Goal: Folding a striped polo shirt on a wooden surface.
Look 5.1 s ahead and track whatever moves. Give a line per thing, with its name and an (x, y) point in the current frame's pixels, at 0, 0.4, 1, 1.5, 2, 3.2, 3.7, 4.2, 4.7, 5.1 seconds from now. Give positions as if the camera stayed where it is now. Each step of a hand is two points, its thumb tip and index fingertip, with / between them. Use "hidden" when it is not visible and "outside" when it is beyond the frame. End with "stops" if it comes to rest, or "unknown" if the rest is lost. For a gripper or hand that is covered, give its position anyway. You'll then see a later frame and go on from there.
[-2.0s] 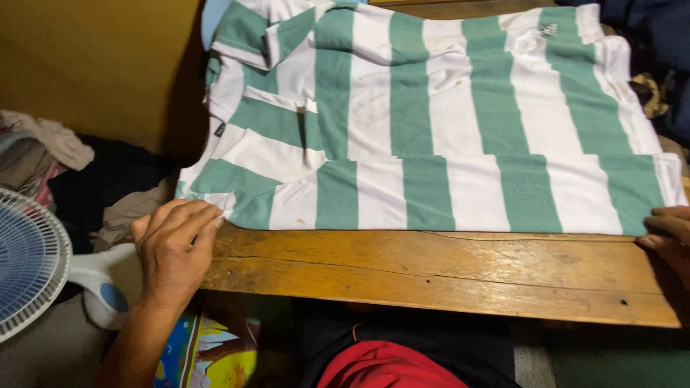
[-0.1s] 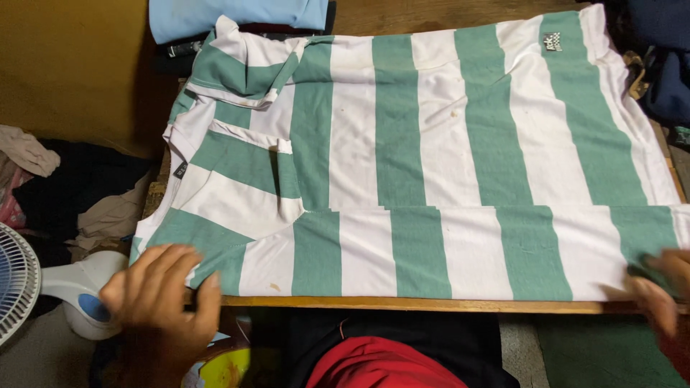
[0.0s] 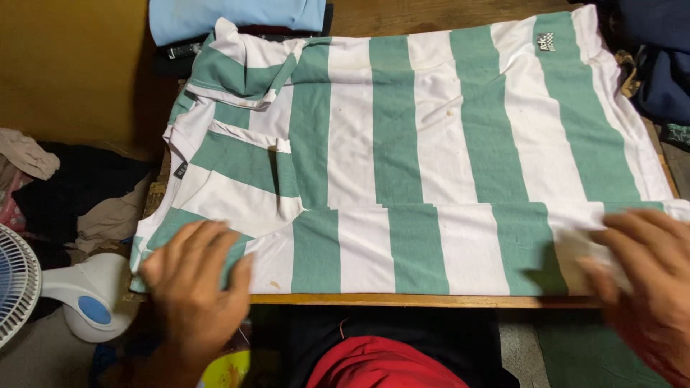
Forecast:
left hand: (247, 253)/(234, 232) (334, 240)/(294, 187) (340, 242)/(296, 188) (338, 246)/(296, 190) (338, 249)/(299, 194) (330, 248)/(298, 197) (336, 246)/(301, 197) (337, 242)/(303, 197) (312, 206)/(289, 175) (286, 121)/(265, 100)
right hand: (591, 260)/(598, 237) (445, 215)/(446, 163) (461, 202)/(477, 154) (392, 265)/(376, 216) (482, 217)/(479, 167) (632, 228)/(655, 181) (478, 161)/(484, 113) (550, 107)/(574, 79) (539, 100)/(567, 74) (536, 105)/(566, 80)

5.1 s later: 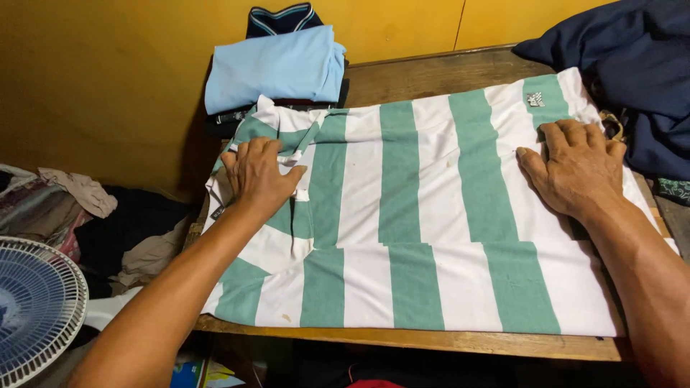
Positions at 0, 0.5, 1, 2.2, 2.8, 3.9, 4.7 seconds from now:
green and white striped polo shirt: (415, 210) (413, 209) (408, 214) (418, 216) (427, 245) (407, 241) (391, 241)
left hand: (298, 166)/(281, 149) (253, 117)/(252, 112) (286, 157)/(274, 148) (248, 157)/(252, 142) (193, 242)/(200, 229) (278, 308)/(281, 290) (198, 190)/(195, 177)
right hand: (521, 151)/(549, 128) (519, 153)/(546, 129) (519, 151)/(545, 124) (559, 73)/(568, 65) (637, 196)/(638, 177) (616, 244)/(615, 226) (467, 191)/(466, 159)

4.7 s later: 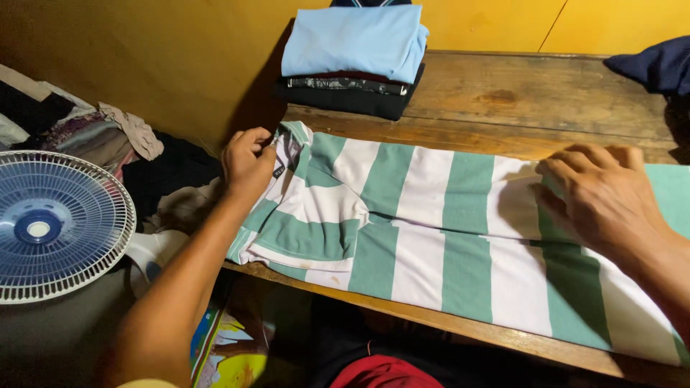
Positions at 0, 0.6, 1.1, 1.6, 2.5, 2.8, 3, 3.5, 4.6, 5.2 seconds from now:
green and white striped polo shirt: (447, 232) (449, 232) (444, 232) (447, 232) (444, 227) (445, 226) (446, 231) (461, 239) (448, 239) (453, 230)
left hand: (268, 149)/(268, 136) (286, 136)/(290, 124) (267, 131)/(267, 126) (257, 142)/(244, 133) (346, 247)/(340, 232) (332, 247)/(330, 243) (347, 252)/(336, 255) (377, 202)/(357, 161) (334, 155)/(312, 139) (337, 156)/(318, 138)
right hand: (538, 197)/(544, 164) (520, 181)/(532, 166) (524, 184)/(536, 165) (522, 186)/(532, 167) (480, 238)/(478, 213) (490, 237)/(485, 214) (486, 242)/(488, 224) (514, 203)/(518, 200) outside (609, 177)/(626, 170)

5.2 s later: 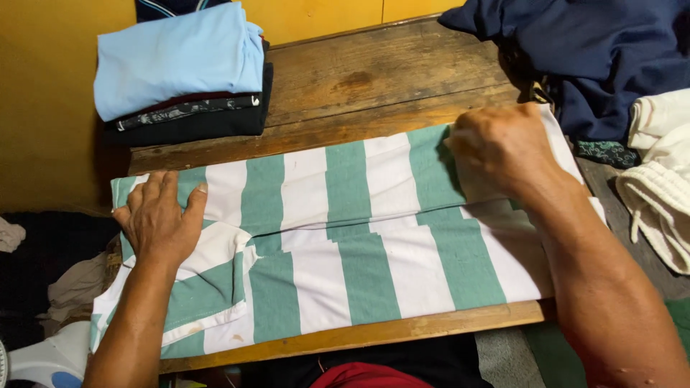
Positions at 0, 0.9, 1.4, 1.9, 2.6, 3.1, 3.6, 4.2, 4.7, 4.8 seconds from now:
left hand: (200, 191)/(174, 176) (204, 189)/(175, 177) (205, 188)/(177, 176) (204, 189)/(177, 176) (203, 186)/(176, 168) (317, 202)/(305, 166) (345, 185)/(329, 153) (397, 183)/(370, 142) stops
right hand: (457, 138)/(467, 128) (553, 190)/(552, 170) (584, 192)/(589, 181) (490, 163)/(501, 130) (481, 152)/(504, 118) (479, 152)/(501, 120) (478, 152)/(501, 118) (478, 154)/(503, 117) (417, 178)/(424, 143) (425, 170)/(435, 138)

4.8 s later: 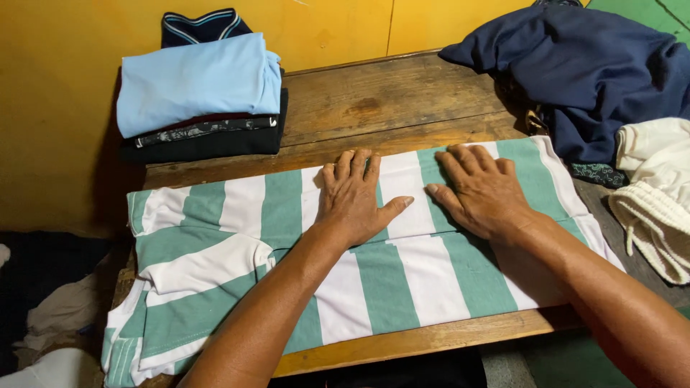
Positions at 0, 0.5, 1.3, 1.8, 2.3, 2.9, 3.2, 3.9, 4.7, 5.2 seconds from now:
left hand: (405, 199)/(375, 158) (403, 207)/(388, 168) (319, 201)/(299, 166) (147, 224)/(115, 215) (221, 231)/(206, 203) (204, 236)/(180, 208) (242, 262)/(217, 225) (179, 249)/(152, 224) (221, 239)/(203, 215) (293, 210)/(273, 181)
right hand: (430, 188)/(437, 158) (450, 178)/(455, 152) (482, 168)/(499, 136) (485, 175)/(499, 144) (489, 169)/(502, 136) (481, 170)/(493, 140) (479, 169)/(495, 137) (480, 166)/(487, 143) (479, 166)/(494, 131) (346, 215)/(342, 178)

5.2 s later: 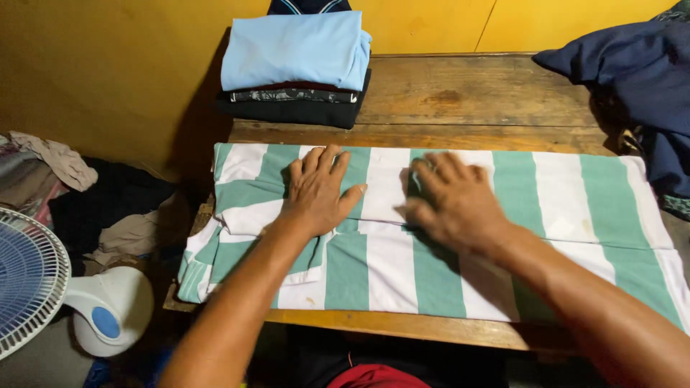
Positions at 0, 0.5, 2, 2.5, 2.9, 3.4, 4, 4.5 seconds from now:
left hand: (358, 187)/(344, 156) (367, 201)/(345, 160) (363, 193)/(343, 161) (355, 194)/(339, 161) (356, 192)/(340, 159) (286, 215)/(269, 186) (260, 224)/(244, 195) (258, 227)/(241, 201)
right hand: (411, 201)/(414, 165) (398, 205)/(401, 171) (578, 212)/(598, 187) (596, 267)/(620, 227) (605, 264)/(632, 227) (622, 268)/(637, 229) (659, 254)/(685, 221) (619, 215)/(677, 216)

